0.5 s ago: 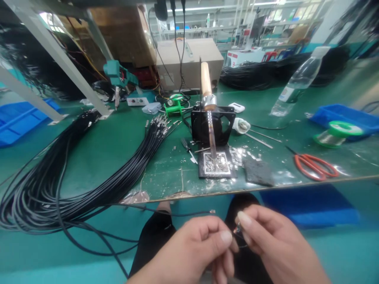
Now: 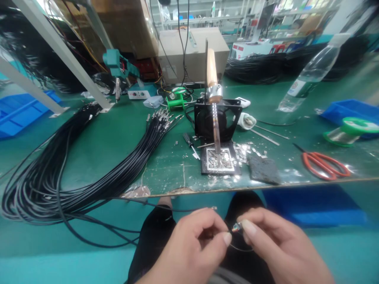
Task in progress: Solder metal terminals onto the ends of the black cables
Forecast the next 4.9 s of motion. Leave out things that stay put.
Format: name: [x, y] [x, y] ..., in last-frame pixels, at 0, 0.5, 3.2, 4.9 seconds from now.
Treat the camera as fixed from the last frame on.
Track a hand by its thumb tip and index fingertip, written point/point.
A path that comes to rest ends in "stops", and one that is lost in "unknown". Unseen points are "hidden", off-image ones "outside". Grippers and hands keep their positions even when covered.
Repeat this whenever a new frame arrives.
red-handled scissors: [320, 164] [320, 164] [265, 257] [320, 161]
black cable with metal connector: [235, 229] [234, 229] [212, 246] [224, 230]
left hand: [230, 236]/[226, 247] [228, 238]/[224, 249] [220, 250]/[224, 264] [219, 228]/[219, 245]
right hand: [241, 223]/[238, 236] [237, 222]/[237, 237] [267, 242]/[280, 261] unknown

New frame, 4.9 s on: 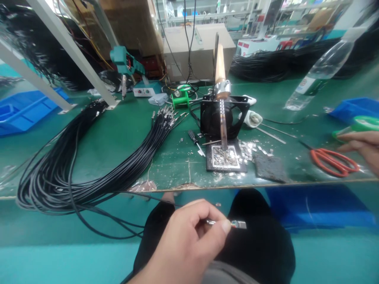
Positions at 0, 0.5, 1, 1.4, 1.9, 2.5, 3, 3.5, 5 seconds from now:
black cable with metal connector: [230, 224] [234, 222] [255, 279] [245, 268] [233, 189] [228, 175] [227, 172] [226, 165] [206, 203]
thin solder wire: hidden hidden hidden hidden [250, 183] [235, 175] [232, 173] [230, 167] hidden
left hand: [226, 221]/[225, 238] [230, 216]/[230, 234] [256, 240]/[260, 255] [241, 230]/[245, 246] [229, 181]/[229, 198] [225, 173]/[227, 189] [227, 169]/[231, 179] [227, 164]/[228, 174] [218, 191]/[218, 192]

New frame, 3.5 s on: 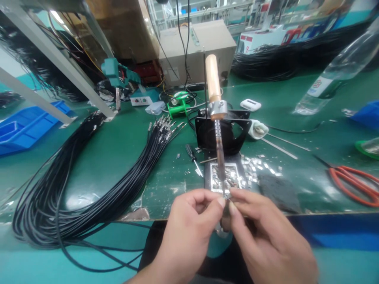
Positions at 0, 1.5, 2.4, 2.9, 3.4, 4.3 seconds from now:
black cable with metal connector: [226, 197] [203, 249] hidden hidden hidden hidden
black cable with metal connector: hidden hidden [103, 153] [161, 203] [230, 264] [239, 249]
left hand: [227, 197]/[228, 210] [217, 235]/[217, 231] [117, 146]/[111, 156] unknown

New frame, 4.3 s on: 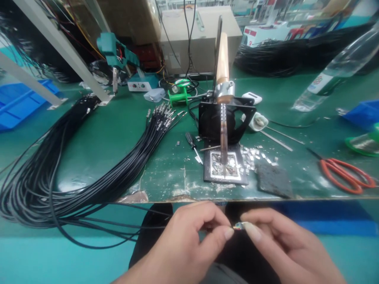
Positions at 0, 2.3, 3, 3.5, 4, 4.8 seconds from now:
black cable with metal connector: hidden [132, 149] hidden hidden [233, 244] [243, 232]
left hand: [231, 229]/[231, 241] [134, 144]/[134, 148] unknown

